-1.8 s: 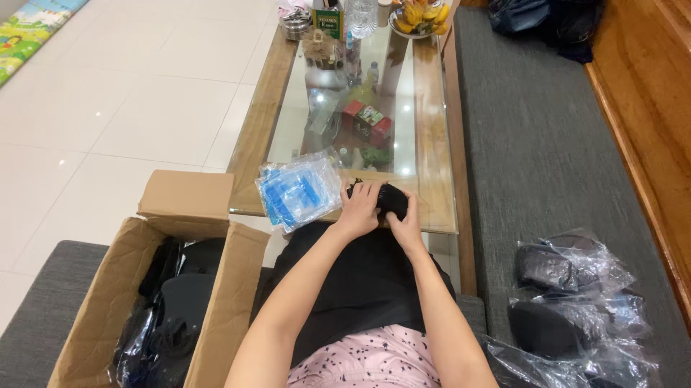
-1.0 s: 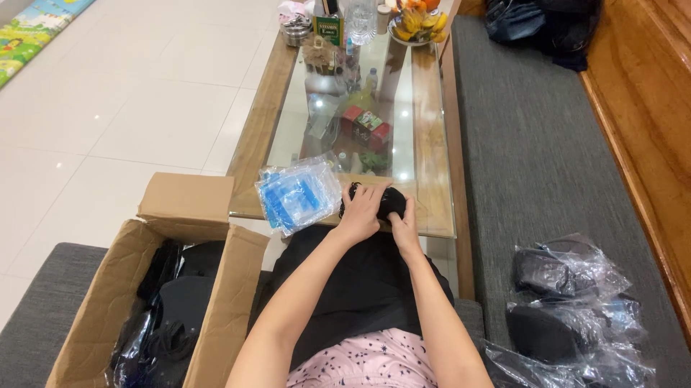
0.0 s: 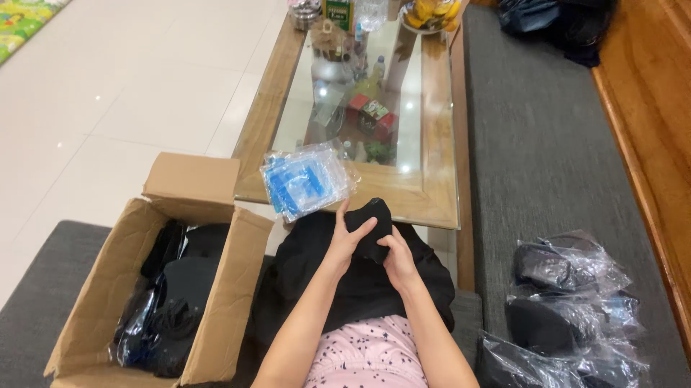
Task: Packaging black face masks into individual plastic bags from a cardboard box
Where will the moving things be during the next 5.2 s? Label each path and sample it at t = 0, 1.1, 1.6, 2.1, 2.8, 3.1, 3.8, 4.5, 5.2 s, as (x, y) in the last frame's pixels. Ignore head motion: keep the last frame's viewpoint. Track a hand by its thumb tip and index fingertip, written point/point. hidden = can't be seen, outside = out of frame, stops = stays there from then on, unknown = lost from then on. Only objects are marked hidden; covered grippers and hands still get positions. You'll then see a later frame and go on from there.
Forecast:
small stack of black face masks: (370, 227) (379, 222) (374, 225) (371, 225) (410, 211) (406, 224) (395, 219) (409, 213) (390, 223)
clear plastic bag with blue strip: (311, 179) (311, 179) (315, 176) (315, 176) (338, 176) (371, 180) (375, 185) (406, 180) (375, 199)
left hand: (380, 216)/(350, 196) (323, 187)/(308, 171) (326, 194)/(313, 182) (328, 192)/(316, 185) (347, 194)/(349, 192) (368, 208)/(372, 205) (374, 214)/(378, 213) (339, 205)/(332, 189) (373, 215)/(359, 192)
right hand: (375, 241)/(379, 214) (381, 232)/(389, 218) (377, 235)/(385, 219) (376, 236)/(383, 220) (408, 223)/(422, 211) (408, 231)/(418, 219) (392, 211)/(401, 207) (419, 205)/(427, 206) (394, 219)/(402, 214)

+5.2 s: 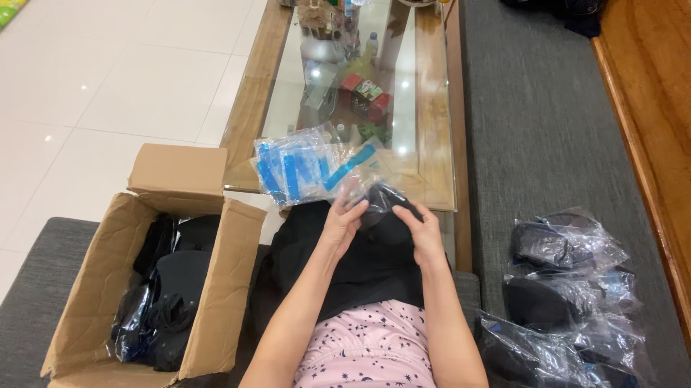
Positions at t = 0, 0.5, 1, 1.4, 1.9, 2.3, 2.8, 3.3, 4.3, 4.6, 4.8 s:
small stack of black face masks: (387, 211) (382, 216) (368, 204) (389, 219) (361, 199) (389, 176) (390, 176) (393, 176) (519, 273) (531, 279) (539, 279)
clear plastic bag with blue strip: (369, 189) (371, 201) (367, 198) (387, 216) (362, 197) (388, 168) (390, 170) (393, 171) (511, 269) (527, 277) (537, 277)
left hand: (369, 203)/(354, 180) (380, 220)/(373, 206) (386, 219)/(380, 213) (327, 208)/(346, 194) (349, 201)/(341, 184) (370, 195)/(358, 154) (378, 187)/(376, 162) (380, 184)/(378, 160) (354, 237)/(358, 225) stops
right hand: (390, 207)/(398, 201) (401, 197)/(399, 198) (410, 202)/(394, 189) (412, 208)/(410, 196) (371, 217)/(407, 190) (387, 192)/(411, 155) (387, 186)/(408, 156) (385, 188)/(410, 155) (516, 272)/(538, 277) (537, 283)/(557, 290) (545, 288)/(563, 296)

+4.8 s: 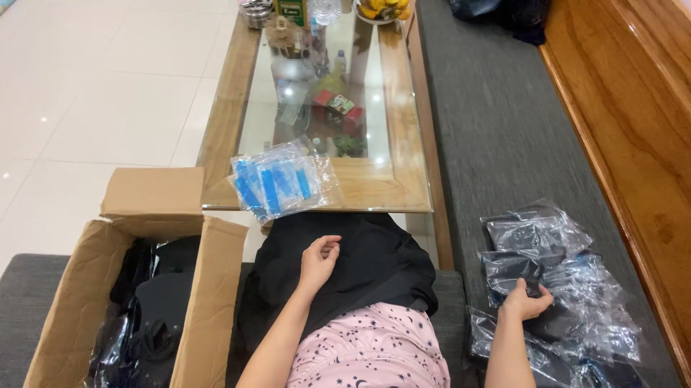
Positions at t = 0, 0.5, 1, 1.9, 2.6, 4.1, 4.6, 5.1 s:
small stack of black face masks: (516, 273) (498, 281) stops
clear plastic bag with blue strip: (515, 272) (498, 278) stops
thick stack of black face masks: (163, 310) (163, 310) (163, 310) (158, 305) (137, 218) (342, 184) (319, 220) (311, 224)
left hand: (336, 247)/(341, 239) (326, 249)/(328, 236) (123, 273)/(109, 251) (163, 290)/(129, 284) (141, 218)/(108, 213) (343, 200)/(329, 164) (330, 220)/(320, 217) (322, 229)/(314, 222)
right hand: (523, 281)/(540, 287) (482, 236)/(492, 227) (346, 250)/(340, 246) (346, 250)/(341, 245) (340, 237)/(333, 232) (348, 187)/(373, 172) (332, 226)/(337, 208) (326, 235)/(342, 205)

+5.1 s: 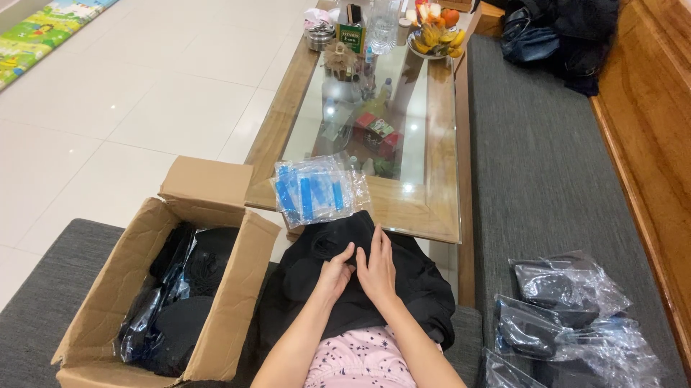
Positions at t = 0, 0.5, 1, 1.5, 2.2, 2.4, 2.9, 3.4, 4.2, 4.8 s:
single black face mask: hidden hidden (378, 211) (404, 214) (404, 217) (404, 214) (404, 216) (404, 216) (404, 216) hidden
right hand: (361, 250)/(379, 223) (359, 247)/(356, 243) (390, 219)/(391, 218) (416, 221)/(423, 218) (416, 225)/(424, 219) (405, 230)/(414, 218) (377, 240)/(377, 226) (360, 254)/(371, 229) (375, 239)/(377, 235) (416, 227)/(418, 226)

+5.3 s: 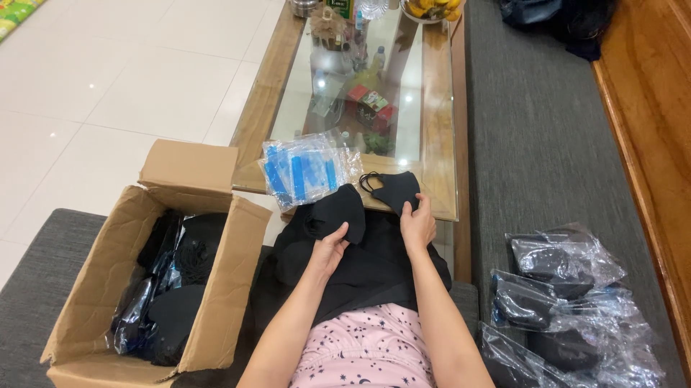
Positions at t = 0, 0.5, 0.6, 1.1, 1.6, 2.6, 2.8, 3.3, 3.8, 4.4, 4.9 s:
right hand: (410, 204)/(417, 197) (353, 227)/(367, 202) (356, 224)/(368, 200) (356, 225)/(363, 202) (357, 226)/(356, 222) (409, 199)/(411, 199) (411, 203)/(415, 201) (408, 203)/(416, 196) (369, 218)/(371, 206) (356, 225)/(359, 204) (357, 227)/(363, 207)

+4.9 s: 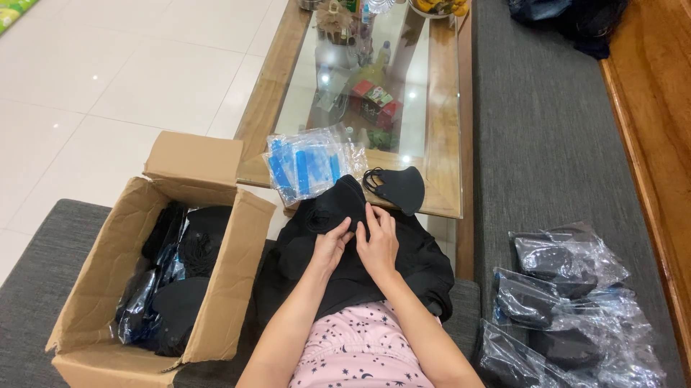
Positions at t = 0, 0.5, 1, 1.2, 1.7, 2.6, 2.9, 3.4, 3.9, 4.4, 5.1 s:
right hand: (361, 222)/(366, 203) (355, 225)/(357, 207) (365, 214)/(365, 208) (365, 209)/(362, 207) (414, 194)/(416, 193) (412, 198)/(418, 190) (413, 198)/(420, 189) (354, 214)/(360, 195) (354, 216)/(361, 198) (353, 218)/(359, 199) (362, 212)/(363, 197)

